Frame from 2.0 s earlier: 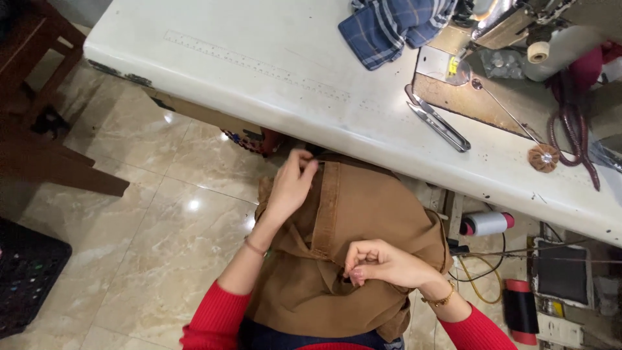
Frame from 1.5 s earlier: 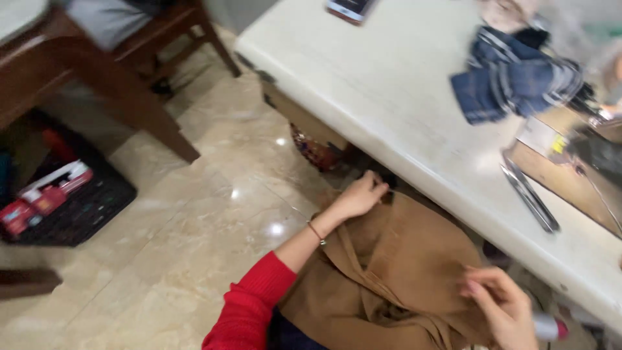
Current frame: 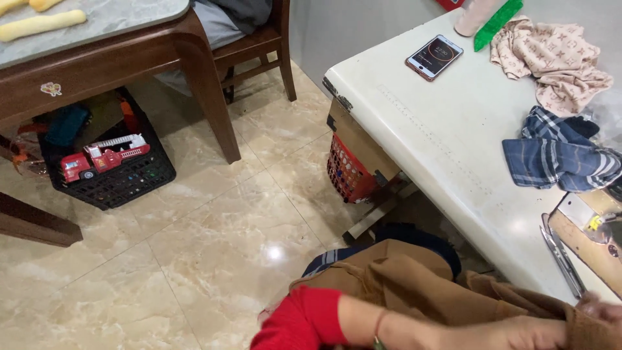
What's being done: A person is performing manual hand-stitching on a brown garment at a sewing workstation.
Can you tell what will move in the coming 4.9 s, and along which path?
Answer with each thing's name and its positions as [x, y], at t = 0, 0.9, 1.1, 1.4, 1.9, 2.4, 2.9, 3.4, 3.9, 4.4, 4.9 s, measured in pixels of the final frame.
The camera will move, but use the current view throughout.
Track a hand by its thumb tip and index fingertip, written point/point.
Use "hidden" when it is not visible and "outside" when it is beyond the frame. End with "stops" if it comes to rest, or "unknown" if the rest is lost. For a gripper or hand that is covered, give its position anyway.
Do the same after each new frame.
brown garment: [428, 297] [447, 305] [435, 303] [428, 304] [423, 301] [422, 303] stops
hand sewing needle: hidden hidden [471, 284] [456, 284] [461, 270] [454, 268] [453, 267] [468, 262] [460, 262] stops
left hand: outside [473, 267]/[490, 268] [453, 266]/[460, 256] [438, 266]/[442, 247] [439, 259]/[442, 249] [439, 262]/[438, 243] [441, 263]/[441, 242] [438, 260]/[446, 239] [441, 256]/[448, 239] [439, 261]/[445, 243] [437, 262]/[445, 245]
right hand: [594, 297]/[604, 304] [537, 325]/[537, 325] [488, 293]/[486, 292] [468, 288]/[465, 286] [468, 275]/[467, 270] [462, 276]/[457, 269] [464, 278]/[458, 271] [480, 263]/[474, 261] [469, 267]/[462, 264] [472, 266]/[466, 260] [475, 266]/[468, 261]

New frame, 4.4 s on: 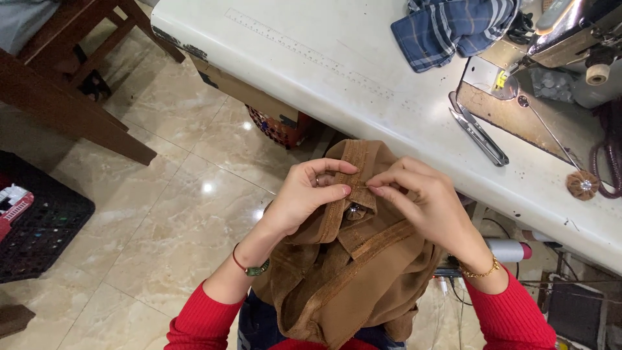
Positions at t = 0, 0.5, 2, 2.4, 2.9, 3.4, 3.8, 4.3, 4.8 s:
hand sewing needle: [363, 187] [364, 188] [366, 187] [371, 189] [373, 192] [374, 194] [376, 197] [375, 193] [372, 200]
left hand: [351, 193]/[352, 170] [349, 195]/[353, 173] [354, 199]/[360, 176] [363, 197]/[365, 173] [366, 198]/[369, 177] [364, 195]/[365, 176] [360, 195]/[361, 176] [360, 193]/[360, 176] [361, 190]/[360, 172]
right hand: [376, 189]/[369, 185] [377, 189]/[370, 187] [370, 192]/[367, 188] [375, 193]/[369, 181] [385, 209]/[377, 205] [440, 165]/[431, 161] [389, 199]/[381, 195] [387, 202]/[380, 198] [386, 208]/[379, 205]

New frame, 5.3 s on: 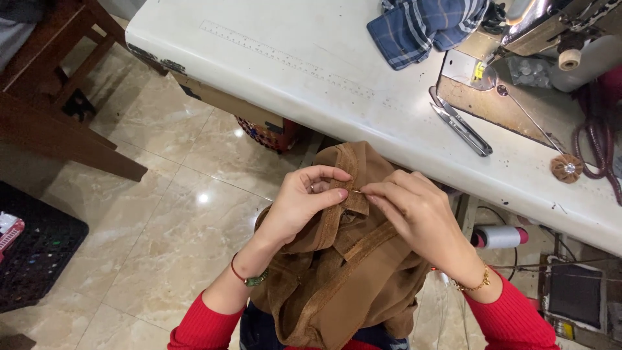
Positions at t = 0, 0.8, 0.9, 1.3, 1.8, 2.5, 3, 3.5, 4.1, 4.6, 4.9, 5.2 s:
hand sewing needle: [357, 192] [356, 192] [357, 190] [359, 190] [360, 188] hidden hidden hidden [356, 183] [345, 184] stops
left hand: [347, 196]/[347, 178] [350, 197]/[350, 177] [350, 196]/[350, 176] [351, 195]/[351, 173] [352, 194]/[352, 172] [356, 189]/[355, 170] [349, 188]/[348, 169] [347, 191]/[343, 166] [341, 193]/[337, 160] [337, 194]/[334, 170] stops
right hand: [371, 195]/[365, 194] [365, 191]/[362, 189] [363, 192]/[361, 190] [362, 191]/[360, 187] [365, 188]/[362, 189] [356, 194]/[351, 183] [393, 166]/[385, 171] [402, 167]/[396, 160] [365, 181]/[360, 179] [353, 185]/[350, 182] stops

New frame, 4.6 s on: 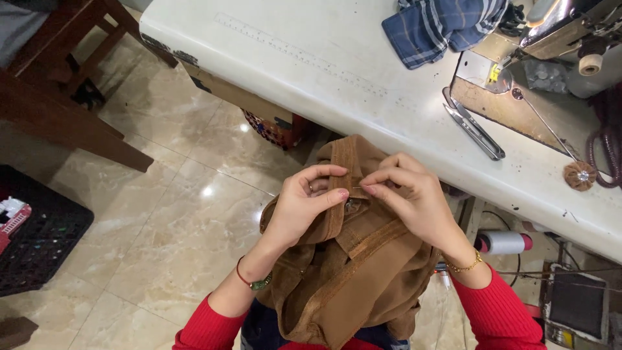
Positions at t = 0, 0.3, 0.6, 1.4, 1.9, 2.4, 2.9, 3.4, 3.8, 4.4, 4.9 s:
hand sewing needle: [358, 186] [354, 186] [355, 184] [360, 191] [362, 191] [366, 194] [369, 199] [373, 204] [376, 209] [372, 195] [368, 190]
left hand: [349, 195]/[346, 171] [343, 195]/[341, 171] [345, 197]/[344, 172] [349, 205]/[352, 182] [348, 202]/[351, 178] [353, 203]/[356, 179] [360, 194]/[358, 167] [366, 195]/[361, 169] [363, 193]/[356, 171] [356, 194]/[352, 171] [354, 197]/[352, 173]
right hand: [366, 188]/[363, 184] [363, 185]/[358, 183] [364, 184]/[360, 184] [363, 190]/[360, 189] [371, 192]/[365, 191] [367, 195]/[364, 192] [373, 181]/[370, 171] [375, 202]/[362, 199] [400, 228]/[400, 225] [390, 192]/[383, 189] [388, 191]/[377, 189]

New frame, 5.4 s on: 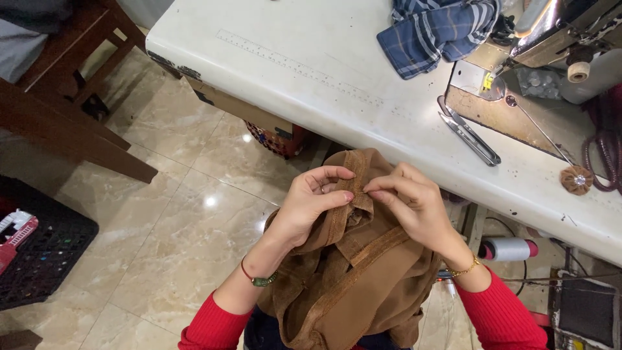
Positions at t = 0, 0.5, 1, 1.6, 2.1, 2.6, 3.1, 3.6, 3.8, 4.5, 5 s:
hand sewing needle: [363, 192] [367, 189] hidden hidden [376, 181] [362, 185] [361, 181] [362, 190] stops
left hand: [355, 201]/[352, 177] [359, 198]/[355, 174] [366, 195]/[359, 174] [353, 194]/[347, 175] [351, 195]/[345, 168] [347, 185]/[343, 163] [346, 192]/[344, 168] [346, 198]/[341, 169] stops
right hand: [373, 190]/[366, 186] [369, 189]/[369, 185] [362, 196]/[362, 191] [415, 183]/[407, 183] [386, 185]/[381, 176] [373, 186]/[367, 182] [369, 182]/[364, 180] [375, 191]/[369, 189] stops

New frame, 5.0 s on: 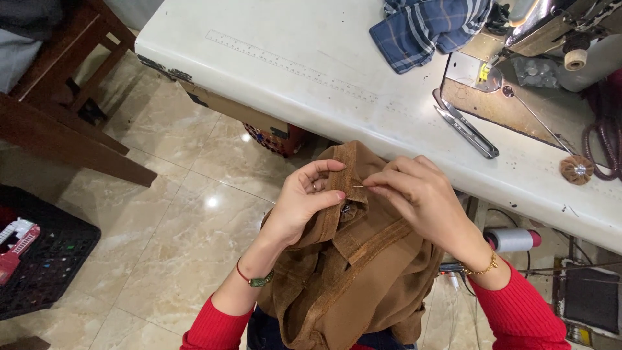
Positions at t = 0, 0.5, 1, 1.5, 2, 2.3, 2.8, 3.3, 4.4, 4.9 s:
left hand: [343, 199]/[339, 167] [341, 200]/[338, 170] [345, 206]/[347, 174] [349, 211]/[355, 179] [349, 207]/[355, 177] [351, 206]/[357, 177] [349, 205]/[354, 175] [350, 204]/[354, 173] [350, 194]/[348, 165] [351, 195]/[348, 168]
right hand: [373, 186]/[368, 185] [372, 188]/[368, 187] [373, 192]/[368, 192] [370, 195]/[364, 196] [366, 194]/[360, 196] [364, 193]/[362, 194] [364, 191]/[360, 193] [360, 188]/[360, 190] [357, 197]/[352, 190] [356, 199]/[356, 197]

